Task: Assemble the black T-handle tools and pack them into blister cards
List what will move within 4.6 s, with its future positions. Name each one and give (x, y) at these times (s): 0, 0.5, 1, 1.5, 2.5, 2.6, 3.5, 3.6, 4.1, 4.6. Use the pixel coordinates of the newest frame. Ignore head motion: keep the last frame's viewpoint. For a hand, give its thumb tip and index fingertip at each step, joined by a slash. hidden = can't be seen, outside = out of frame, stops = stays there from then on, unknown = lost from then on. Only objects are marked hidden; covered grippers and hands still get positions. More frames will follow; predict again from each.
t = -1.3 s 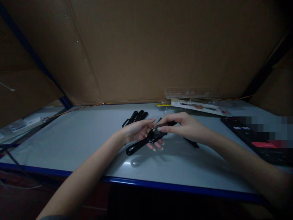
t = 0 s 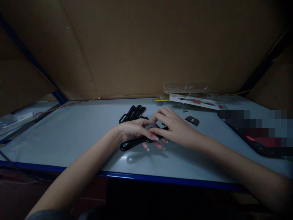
black two-handled tool body: (147, 137) (150, 134) (148, 129) (150, 132) (151, 139) (151, 139) (145, 125) (145, 127) (147, 129) (149, 132)
black cap plate: (168, 122) (168, 122) (166, 121) (175, 100) (154, 134) (154, 133) (147, 122) (147, 123) (149, 126) (151, 128)
small silver screw: hidden (179, 126) (179, 126) (179, 126) (179, 126) (179, 126) (179, 126) (176, 125) (170, 117) (152, 128)
left hand: (158, 140)/(165, 134) (155, 137)/(160, 129) (153, 129)/(157, 125) (151, 133)/(159, 127) (156, 142)/(168, 133) (156, 142)/(167, 133) (149, 126)/(153, 120) (149, 128)/(155, 121) (150, 131)/(156, 124) (154, 134)/(161, 126)
right hand: (151, 130)/(154, 127) (167, 110)/(168, 109) (166, 123)/(170, 119) (173, 104)/(170, 99) (154, 133)/(150, 133) (152, 134)/(149, 131) (178, 127)/(180, 121) (176, 128)/(178, 123) (175, 118)/(173, 119) (156, 126)/(154, 127)

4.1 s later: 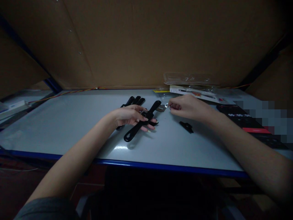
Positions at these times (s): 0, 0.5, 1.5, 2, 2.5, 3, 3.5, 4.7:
black two-handled tool body: (145, 120) (147, 122) (148, 121) (149, 121) (149, 118) (152, 113) (154, 114) (158, 112)
black cap plate: (147, 116) (148, 119) (150, 119) (150, 118) (151, 115) (153, 111) (155, 112) (159, 110)
small silver screw: (169, 107) (150, 116) (148, 113) (147, 113) (150, 110) (152, 108) (154, 106) (158, 104)
left hand: (148, 121)/(154, 115) (152, 124)/(159, 117) (152, 124)/(157, 117) (152, 124)/(156, 116) (153, 122)/(154, 112) (155, 116)/(158, 106) (155, 111)/(159, 107) (156, 107)/(162, 103)
right hand: (173, 110)/(171, 111) (154, 116)/(152, 117) (153, 115)/(147, 114) (153, 114)/(148, 114) (153, 114)/(149, 112) (157, 108)/(151, 108) (160, 107)/(153, 106) (163, 105)/(154, 103)

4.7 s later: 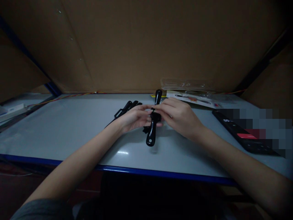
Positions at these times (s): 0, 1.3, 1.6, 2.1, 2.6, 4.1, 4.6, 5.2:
left hand: (153, 113)/(159, 108) (151, 110)/(154, 110) (151, 109)/(154, 111) (152, 110)/(153, 111) (152, 110)/(153, 109) (149, 109)/(153, 110) (149, 106)/(153, 109) (151, 107)/(154, 110)
right hand: (159, 111)/(151, 108) (157, 114)/(152, 114) (156, 115)/(152, 114) (155, 115)/(151, 116) (157, 114)/(151, 113) (156, 115)/(150, 114) (156, 115)/(149, 114) (155, 114)/(154, 115)

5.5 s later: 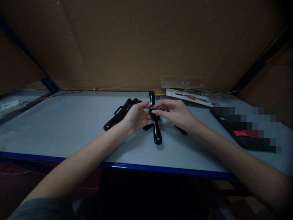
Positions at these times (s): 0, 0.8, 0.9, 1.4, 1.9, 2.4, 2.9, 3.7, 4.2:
right hand: (154, 112)/(153, 110) (154, 114)/(153, 111) (155, 113)/(153, 112) (155, 114)/(152, 114) (155, 114)/(156, 115) (157, 113)/(152, 112) (156, 114)/(153, 115) (158, 112)/(151, 113) (156, 114)/(151, 116)

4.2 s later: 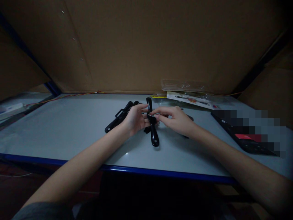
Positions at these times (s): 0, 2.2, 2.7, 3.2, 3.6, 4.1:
clear plastic blister shell: (185, 86) (185, 86) (184, 80) (184, 73) hidden hidden
left hand: (149, 106)/(152, 109) (153, 121)/(157, 117) (152, 113)/(158, 117) (155, 118)/(156, 115) (152, 112)/(155, 112) (151, 116)/(152, 113)

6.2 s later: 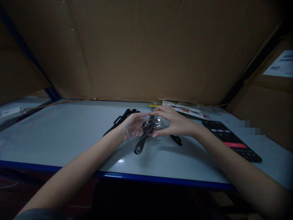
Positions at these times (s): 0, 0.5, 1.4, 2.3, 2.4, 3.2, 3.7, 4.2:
black two-handled tool body: (148, 130) (152, 124) (148, 115) (146, 103) (140, 109) (137, 118) (139, 125) (138, 119)
black cap plate: (148, 128) (151, 121) (148, 113) (146, 102) hidden hidden hidden hidden
clear plastic blister shell: (147, 130) (154, 120) (148, 118) (147, 96) (141, 105) (135, 120) (135, 127) (136, 121)
printed white backing card: (186, 110) (186, 110) (186, 110) (186, 110) (186, 110) (186, 110) (173, 89) (167, 99)
left hand: (147, 116)/(154, 120) (141, 106)/(153, 113) (147, 121)/(147, 107) (150, 112)/(150, 107) (147, 109)/(149, 108) (139, 110)/(140, 110) (146, 120)/(147, 113) (136, 105)/(144, 107)
right hand: (156, 137)/(149, 117) (153, 109)/(152, 118) (150, 122)/(146, 115) (156, 112)/(151, 107) (150, 114)/(145, 111) (181, 101)/(175, 99) (180, 90)/(172, 90) (171, 108)/(160, 102)

